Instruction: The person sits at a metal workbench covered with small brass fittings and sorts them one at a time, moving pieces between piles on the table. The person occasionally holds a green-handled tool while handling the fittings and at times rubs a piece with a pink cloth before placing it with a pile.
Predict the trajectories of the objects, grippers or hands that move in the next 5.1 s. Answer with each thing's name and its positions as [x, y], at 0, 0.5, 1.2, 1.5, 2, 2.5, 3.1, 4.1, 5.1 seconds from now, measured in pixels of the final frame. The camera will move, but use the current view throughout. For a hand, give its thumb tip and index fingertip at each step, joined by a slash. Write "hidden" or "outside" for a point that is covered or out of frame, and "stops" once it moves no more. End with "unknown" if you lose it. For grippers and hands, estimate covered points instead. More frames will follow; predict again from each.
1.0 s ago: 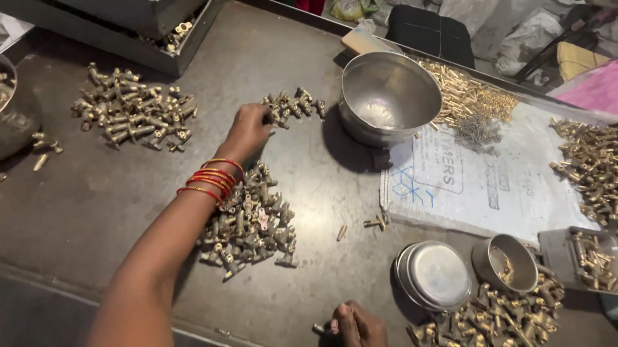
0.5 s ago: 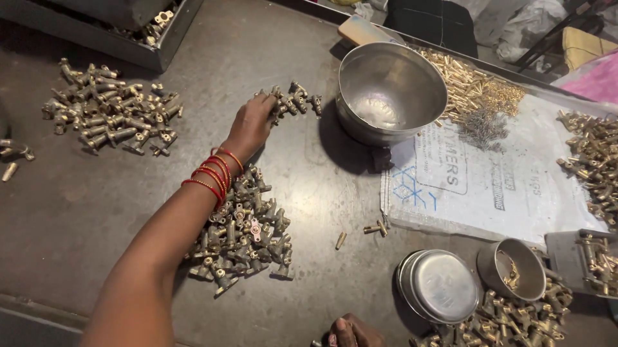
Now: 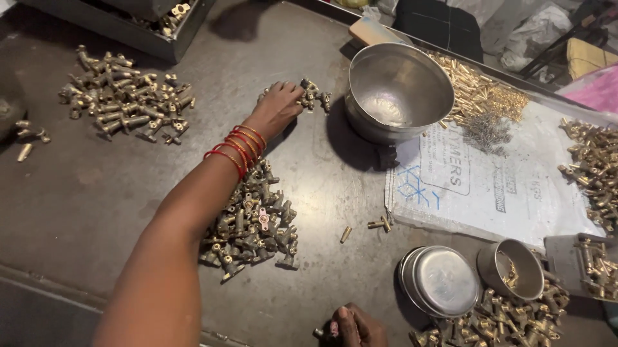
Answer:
small brass pin: [346, 233] [346, 233] [345, 234] [348, 262] [355, 331] [344, 342] [250, 132] hidden hidden
small pink cloth: [334, 328] [335, 329] [335, 337] [354, 317] hidden hidden hidden hidden hidden
flanged brass fitting: hidden hidden hidden hidden hidden hidden hidden [245, 96] [254, 130]
left hand: [293, 111]/[292, 113] [283, 137]/[288, 133] [344, 225]/[339, 213] [354, 239]/[356, 228] [354, 335]/[351, 324] outside [242, 137]/[241, 130] [247, 100]/[247, 90] [345, 206]/[345, 201]
right hand: [344, 307]/[338, 328] [346, 309]/[340, 331] [343, 319]/[339, 335] [364, 308]/[350, 313] [372, 311]/[358, 304] [389, 296]/[368, 311] [348, 308]/[342, 326] unknown

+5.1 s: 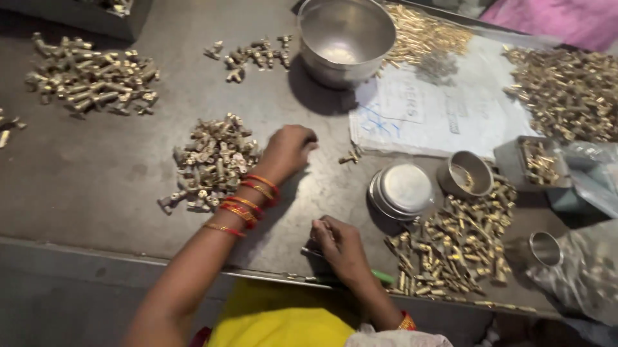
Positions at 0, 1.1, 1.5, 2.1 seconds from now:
small brass pin: [346, 159] [322, 229] [322, 232] [230, 155]
left hand: [312, 143]/[312, 139] [324, 232]/[315, 229] [318, 241]/[306, 240] [220, 158]/[214, 153]
right hand: [317, 223]/[318, 238] [330, 209]/[322, 220] [361, 204]/[349, 219] [338, 229]/[338, 248]

